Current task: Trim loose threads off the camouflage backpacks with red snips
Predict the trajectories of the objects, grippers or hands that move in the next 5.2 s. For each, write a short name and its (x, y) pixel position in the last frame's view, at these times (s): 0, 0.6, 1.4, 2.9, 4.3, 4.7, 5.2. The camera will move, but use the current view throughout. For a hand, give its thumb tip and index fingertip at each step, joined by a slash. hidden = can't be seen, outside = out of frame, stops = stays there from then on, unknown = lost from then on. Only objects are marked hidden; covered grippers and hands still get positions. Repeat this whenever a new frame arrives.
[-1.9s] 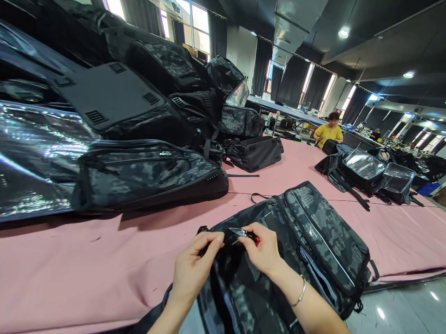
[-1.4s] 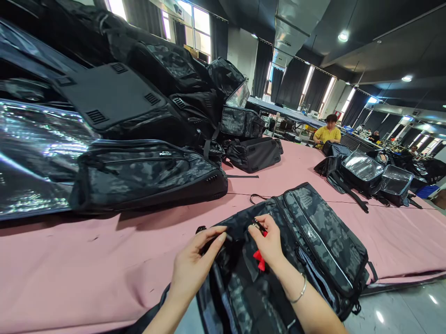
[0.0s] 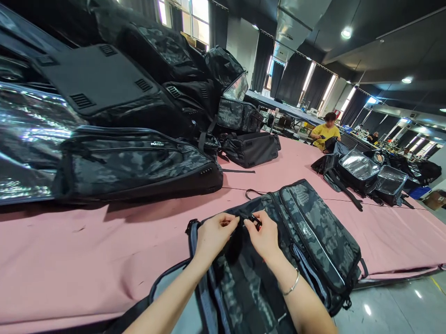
red thread snips: (255, 221) (257, 220) (248, 237) (266, 228) (288, 222) (283, 205) (267, 194)
camouflage backpack with webbing panel: (275, 260) (275, 260) (271, 267) (269, 266) (273, 259) (268, 248) (265, 238)
left hand: (238, 218)/(236, 224) (231, 214)/(232, 219) (220, 240)/(218, 239) (248, 219)/(247, 222) (227, 211)/(223, 216) (261, 197)/(264, 190) (248, 201)/(256, 198)
right hand: (248, 221)/(250, 219) (250, 220)/(252, 218) (241, 240)/(242, 235) (260, 227)/(261, 225) (283, 211)/(282, 213) (277, 201)/(279, 200) (263, 195)/(263, 194)

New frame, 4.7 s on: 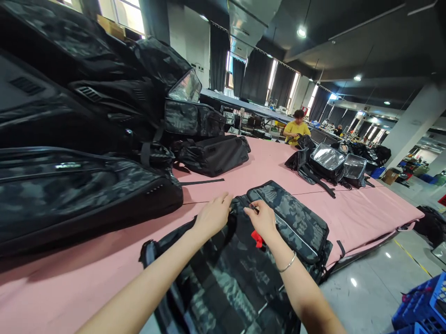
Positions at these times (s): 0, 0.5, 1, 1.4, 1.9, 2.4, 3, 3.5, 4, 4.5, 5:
red thread snips: (255, 211) (238, 203) (240, 204) (241, 204) (242, 204) (237, 213) (233, 214) (232, 215) (235, 210) (244, 204) (245, 204)
camouflage backpack with webbing panel: (244, 260) (240, 250) (240, 251) (239, 249) (237, 249) stops
left hand: (229, 208)/(232, 200) (214, 215)/(224, 210) (217, 221)/(225, 222) (223, 205)/(219, 212) (223, 210)/(220, 213) (222, 211)/(219, 213) (222, 212)/(219, 212) (222, 212)/(219, 213) (223, 211)/(220, 213) (223, 210)/(220, 216) (220, 209)/(219, 216)
right hand: (247, 208)/(250, 206) (232, 205)/(233, 203) (234, 206)/(233, 207) (237, 205)/(235, 206) (240, 205)/(241, 200) (234, 211)/(232, 207) (232, 212)/(230, 210) (232, 213)/(230, 211) (235, 211)/(231, 207) (236, 206)/(240, 205) (236, 205)/(240, 204)

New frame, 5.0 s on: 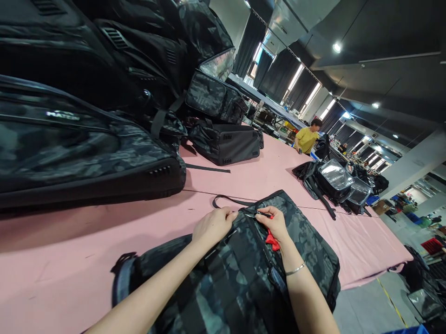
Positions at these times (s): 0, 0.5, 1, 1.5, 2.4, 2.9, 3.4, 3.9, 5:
red thread snips: (263, 215) (264, 211) (255, 225) (252, 228) (261, 221) (251, 228) (256, 223) (262, 219) (262, 221)
left hand: (234, 213)/(231, 221) (236, 217)/(231, 222) (234, 217)/(231, 222) (233, 218)/(231, 221) (234, 217)/(231, 221) (234, 217)/(232, 221) (234, 217)/(231, 220) (234, 216)/(231, 220) (241, 215)/(243, 218)
right hand: (255, 215)/(257, 213) (257, 210)/(258, 208) (253, 224)/(250, 219) (251, 225)/(248, 221) (254, 222)/(253, 218) (250, 225)/(247, 223) (252, 222)/(249, 219) (252, 220)/(254, 218) (256, 222)/(256, 218)

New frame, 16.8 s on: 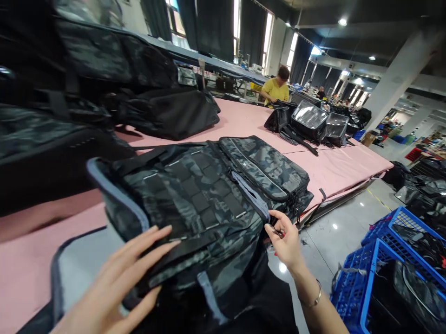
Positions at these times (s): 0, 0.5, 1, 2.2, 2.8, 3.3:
red thread snips: (277, 231) (249, 274) (224, 279) (194, 318) (239, 237) (314, 199)
camouflage backpack with webbing panel: (213, 206) (187, 210) (189, 215) (181, 214) (183, 158) (261, 157)
left hand: (148, 278)/(162, 245) (101, 294)/(91, 266) (155, 317)/(157, 308) unknown
right hand: (267, 226)/(267, 218) (236, 272)/(230, 267) (218, 286)/(216, 273) outside/(185, 298) (230, 237)/(222, 227) (292, 198)/(298, 188)

